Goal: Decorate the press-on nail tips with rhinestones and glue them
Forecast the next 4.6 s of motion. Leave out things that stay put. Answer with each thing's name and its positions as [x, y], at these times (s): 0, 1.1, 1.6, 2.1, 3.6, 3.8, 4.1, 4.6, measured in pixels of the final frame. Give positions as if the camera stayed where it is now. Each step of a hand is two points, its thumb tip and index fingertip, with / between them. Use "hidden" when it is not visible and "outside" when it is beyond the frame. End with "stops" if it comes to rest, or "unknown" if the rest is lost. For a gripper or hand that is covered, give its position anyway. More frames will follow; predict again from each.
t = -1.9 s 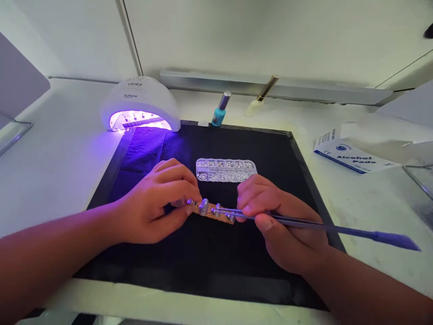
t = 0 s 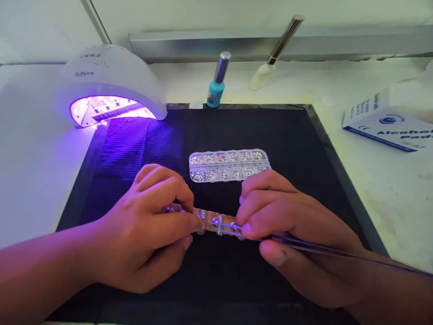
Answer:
blue-purple tweezers: [311, 247] [309, 250] [309, 242] [318, 213] [324, 223] [311, 233] [282, 258] [268, 254]
right hand: [247, 236]/[245, 242] [248, 241]/[246, 248] [257, 233]/[251, 240] [263, 206]/[253, 216] [264, 218]/[247, 218] [277, 237]/[236, 219] [263, 278]/[238, 247] [230, 253]/[226, 246]

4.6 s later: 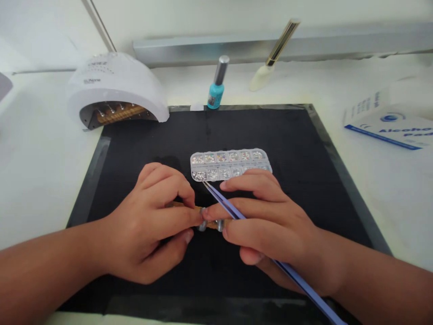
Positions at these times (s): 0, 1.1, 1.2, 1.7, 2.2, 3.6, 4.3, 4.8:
blue-purple tweezers: [265, 247] [266, 248] [267, 249] [272, 249] [262, 249] hidden hidden [321, 139]
left hand: [184, 221]/[204, 223] [182, 220]/[201, 224] [181, 218]/[202, 222] [182, 219]/[203, 221] [182, 219]/[201, 223] [179, 215]/[188, 221] [170, 173]/[182, 163] [210, 162]/[213, 163]

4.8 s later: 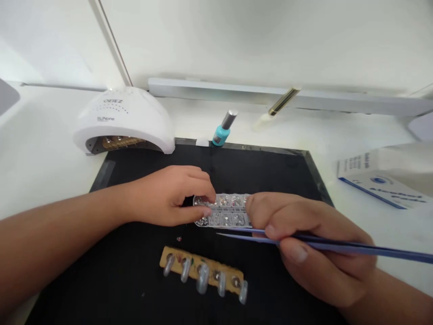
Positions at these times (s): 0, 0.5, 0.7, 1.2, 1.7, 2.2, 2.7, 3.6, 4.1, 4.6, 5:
blue-purple tweezers: [321, 244] [265, 239] [262, 236] [259, 235] [257, 235] stops
left hand: [210, 209]/[212, 208] [208, 201]/[210, 208] stops
right hand: [277, 240]/[265, 244] [233, 232]/[227, 234] [230, 226]/[225, 229] [228, 228]/[223, 231] [227, 224]/[222, 227] stops

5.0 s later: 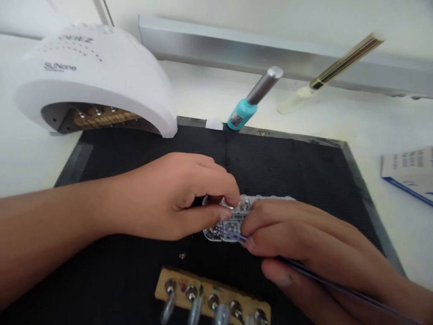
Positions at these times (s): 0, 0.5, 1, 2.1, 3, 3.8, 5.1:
blue-purple tweezers: [321, 279] hidden [334, 288] [326, 286] [318, 283] [319, 282] hidden
left hand: [225, 206]/[231, 214] [224, 205]/[231, 210] [225, 208]/[232, 214] [226, 206]/[231, 216] [225, 207]/[230, 217] [224, 206]/[229, 216] outside
right hand: [259, 253]/[248, 253] [267, 250]/[261, 261] [259, 250]/[252, 256] stops

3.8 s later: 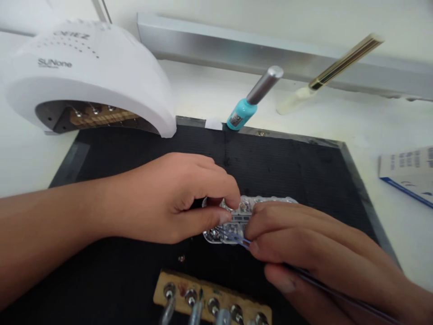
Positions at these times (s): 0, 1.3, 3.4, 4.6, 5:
blue-purple tweezers: [321, 285] hidden hidden outside outside
wooden holder with press-on nail tips: [213, 303] [207, 299] [206, 289] [205, 287] [203, 287]
left hand: [224, 207]/[229, 217] outside outside outside outside

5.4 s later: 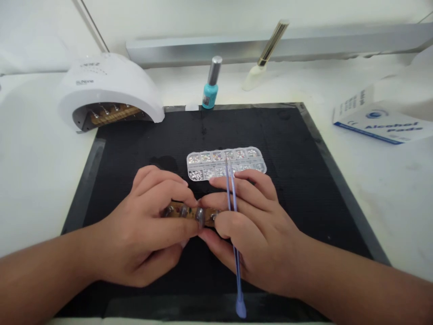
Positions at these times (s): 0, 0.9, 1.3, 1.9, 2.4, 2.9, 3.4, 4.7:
blue-purple tweezers: [234, 231] [236, 228] [273, 230] [273, 177] [273, 128] [259, 163] [257, 168] [248, 176]
left hand: [178, 223]/[197, 231] [178, 220]/[198, 219] [171, 213]/[179, 214] [196, 140]/[204, 141] [201, 154]/[204, 157] [199, 154]/[203, 159] stops
right hand: [207, 222]/[218, 236] [207, 221]/[220, 236] [224, 236]/[247, 242] unknown

